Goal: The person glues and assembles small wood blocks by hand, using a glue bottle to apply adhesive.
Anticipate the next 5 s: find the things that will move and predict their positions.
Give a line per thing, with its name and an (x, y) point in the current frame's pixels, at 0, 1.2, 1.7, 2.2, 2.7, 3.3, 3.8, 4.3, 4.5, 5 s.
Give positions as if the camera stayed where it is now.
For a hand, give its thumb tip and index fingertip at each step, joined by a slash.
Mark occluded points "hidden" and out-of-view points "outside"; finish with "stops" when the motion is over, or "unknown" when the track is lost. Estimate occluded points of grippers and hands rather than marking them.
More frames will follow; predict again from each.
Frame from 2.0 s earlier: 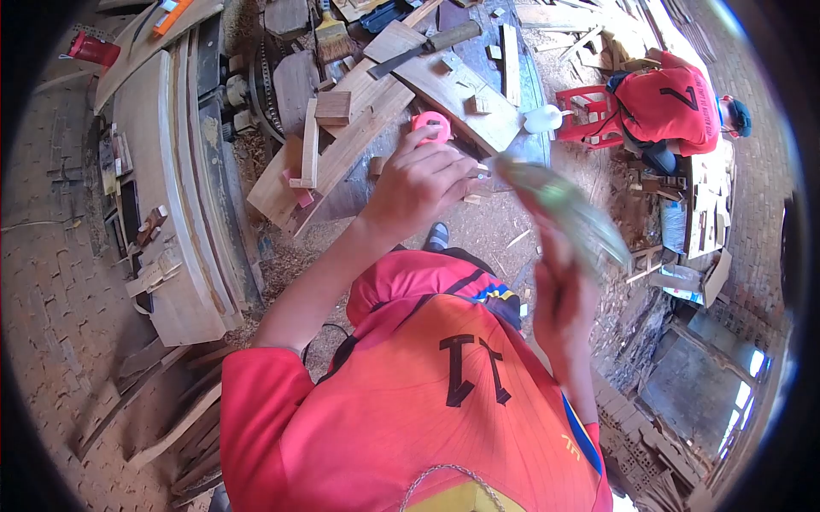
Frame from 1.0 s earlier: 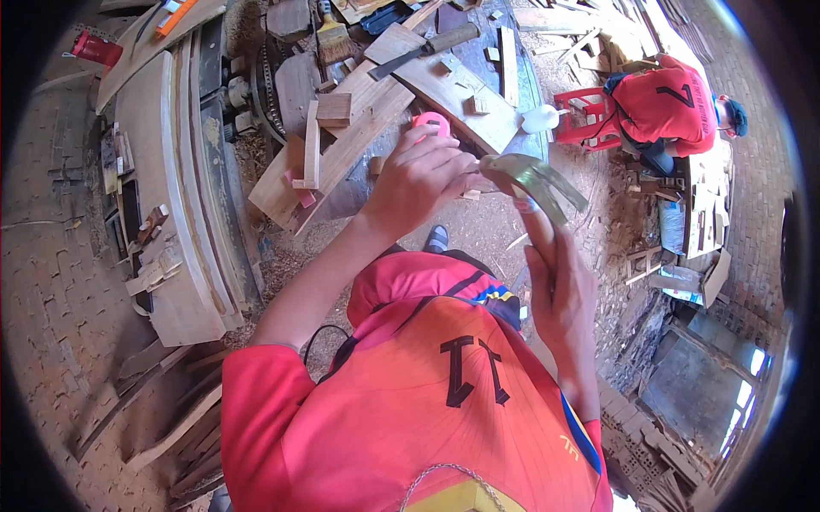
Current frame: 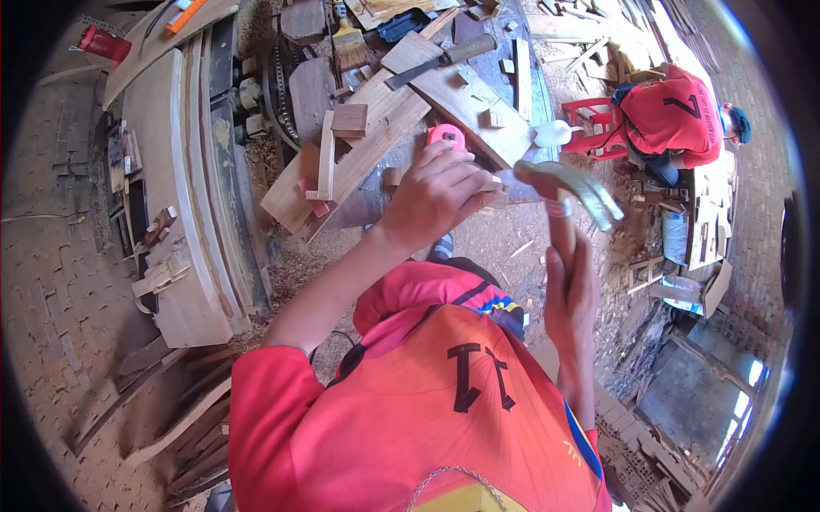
claw hammer with wooden handle: (560, 224) (524, 65) stops
assembled wooden block piece: (397, 179) (468, 186) (468, 186) (479, 181) (480, 190) (467, 207) (465, 254) (449, 237) (442, 232) (444, 243)
left hand: (493, 198)/(489, 181) (495, 230)/(402, 179) (409, 229)/(372, 194) (386, 220)/(385, 199) (461, 227)/(436, 199) (450, 225)/(421, 207) (432, 256)/(431, 228) (414, 246)/(407, 223) (420, 243)/(401, 222) (424, 257)/(393, 232)
right hand: (551, 253)/(567, 228) (523, 64)/(526, 53) (582, 141)/(576, 126) (525, 164)/(528, 164) (564, 158)/(560, 177) (539, 193)/(542, 191) (564, 270)/(559, 271) (542, 230)/(541, 226) (528, 213)/(524, 204) (516, 223)/(513, 221)

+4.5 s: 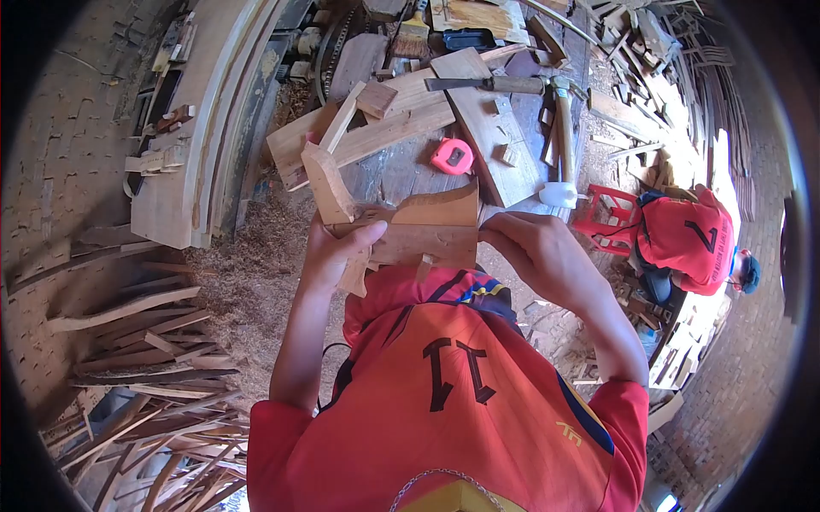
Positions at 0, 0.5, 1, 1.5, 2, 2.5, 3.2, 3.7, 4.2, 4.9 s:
assembled wooden block piece: (410, 233) (409, 246) (382, 267) (373, 296) (415, 285) (448, 280) (465, 278) (444, 292) (444, 294) (426, 275)
left hand: (379, 226)/(373, 202) (378, 243)/(363, 209) (335, 256)/(340, 232) (320, 245)/(349, 245) (420, 334)/(419, 274) (465, 345)/(482, 267) (428, 259)/(478, 272) (400, 242)/(459, 294) (410, 249)/(463, 304) (394, 221)/(417, 274)
right hand: (490, 240)/(490, 232) (480, 252)/(478, 249) (423, 295)/(427, 293) (377, 330)/(380, 327) (441, 330)/(450, 325) (482, 338)/(499, 328) (493, 319)/(505, 315) outside outside (502, 302)/(471, 317)

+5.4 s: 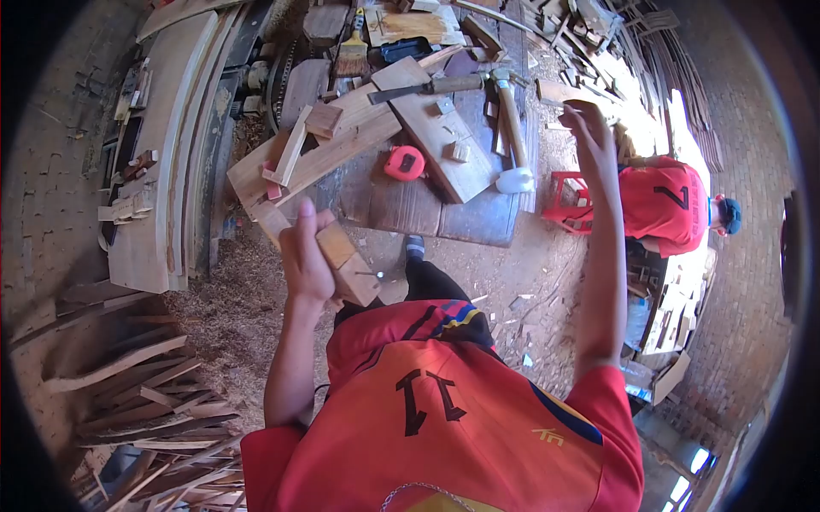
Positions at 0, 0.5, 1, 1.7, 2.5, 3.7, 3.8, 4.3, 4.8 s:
claw hammer with wooden handle: (511, 118) (524, 107) (549, 133) (325, 224) (264, 250) (324, 239) (324, 238) (343, 244) (359, 240)
assembled wooden block piece: (340, 259) (350, 226) (336, 184) (290, 185) (286, 190) (319, 172) (319, 173) (336, 177) (306, 182)
left hand: (296, 201)/(324, 248) (297, 186)/(326, 188) (285, 133)/(312, 152) (177, 167)/(225, 176) (180, 186)/(220, 203) (222, 166)/(257, 177) (222, 167)/(260, 174) (220, 214)/(233, 190) (212, 231)/(222, 197)
right hand: (569, 109)/(565, 105) (515, 99)/(518, 101) (570, 147)/(546, 120) (364, 239)/(345, 195) (296, 261)/(288, 220) (358, 258)/(357, 213) (358, 256)/(357, 213) (393, 265)/(384, 218) (385, 254)/(400, 213)

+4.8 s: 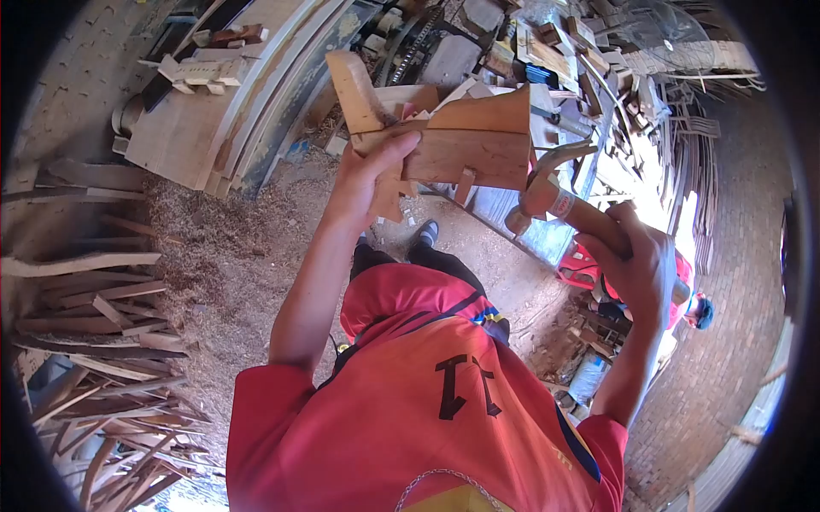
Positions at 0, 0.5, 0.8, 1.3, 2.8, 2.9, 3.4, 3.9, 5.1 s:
claw hammer with wooden handle: (592, 223) (581, 212) (588, 212) (577, 218) (403, 300) (390, 296) (357, 294) (362, 293) (371, 299)
assembled wooden block piece: (448, 143) (445, 146) (447, 146) (428, 165) (379, 256) (377, 256) (363, 264) stops
left hand: (410, 140)/(408, 112) (381, 140)/(385, 122) (366, 135)/(379, 112) (356, 150)/(368, 137) (348, 300)/(352, 301) (350, 302)/(352, 303) (346, 293)/(347, 295) (359, 288)/(360, 297) (376, 298)/(375, 306)
right hand: (584, 240)/(611, 217) (567, 221)/(601, 207) (571, 216)/(608, 203) (562, 227)/(600, 209) (397, 305)/(400, 294) (382, 297)/(389, 298) (353, 284)/(354, 299) (359, 289)/(362, 298) (368, 305)/(373, 302)

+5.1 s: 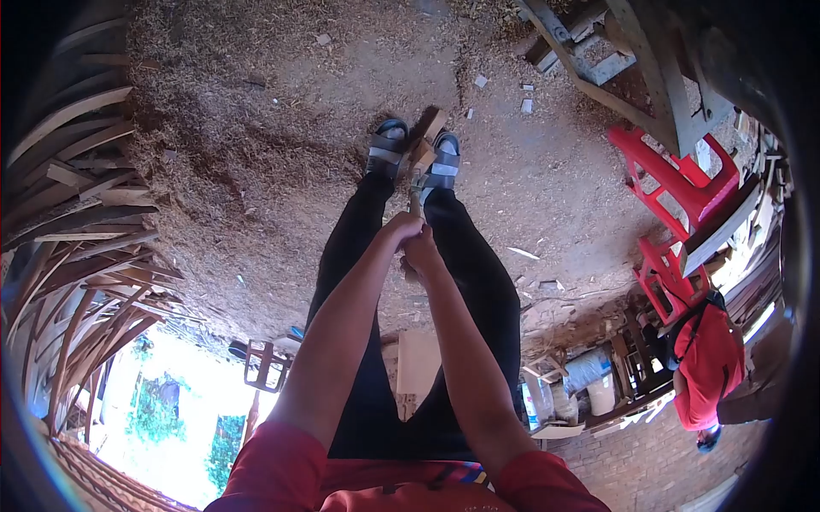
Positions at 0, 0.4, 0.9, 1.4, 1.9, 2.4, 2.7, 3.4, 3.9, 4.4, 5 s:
claw hammer with wooden handle: (415, 218) (417, 199) (417, 196) (423, 200) (417, 199) stops
left hand: (425, 218)/(418, 227) (426, 208)/(421, 220) (425, 206)/(421, 215) (430, 214)/(426, 225) (427, 214)/(414, 223) (421, 210)/(404, 217) (417, 213)/(403, 217) (413, 211)/(403, 215) (416, 214)/(405, 220) (424, 213)/(415, 205) (421, 215)/(409, 185)
right hand: (406, 234)/(417, 225) (409, 224)/(422, 213) (410, 222)/(421, 212) (411, 232)/(418, 222) (398, 231)/(417, 221) (392, 239)/(413, 228) (392, 241)/(412, 232) (383, 246)/(399, 238) (387, 237)/(414, 225) (388, 238)/(418, 226) (396, 233)/(415, 226)

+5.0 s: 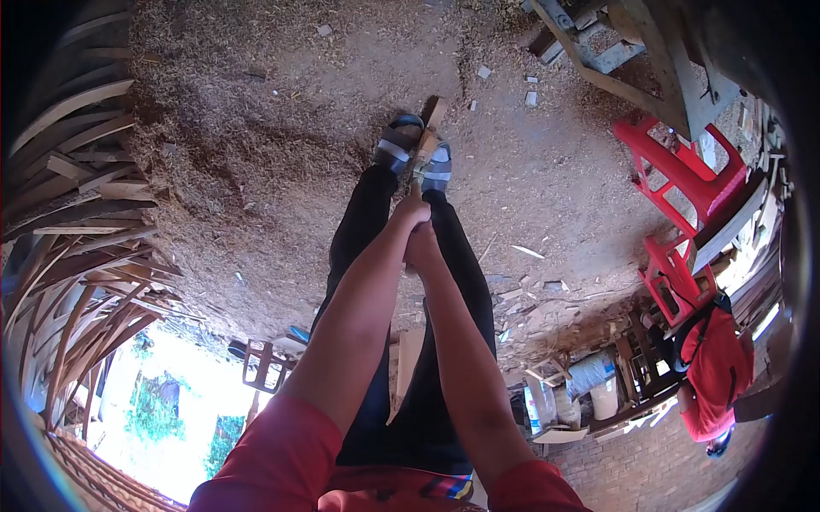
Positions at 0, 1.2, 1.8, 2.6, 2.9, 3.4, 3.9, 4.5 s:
claw hammer with wooden handle: (415, 191) (444, 250) (460, 219) outside hidden hidden hidden hidden
assembled wooden block piece: (429, 131) (429, 131) (427, 131) (332, 376) hidden hidden hidden hidden
left hand: (422, 207)/(411, 177) (420, 212)/(406, 216) (437, 155)/(421, 135) outside unknown
right hand: (395, 223)/(415, 217) (426, 272)/(438, 270) (447, 241)/(456, 234) outside unknown

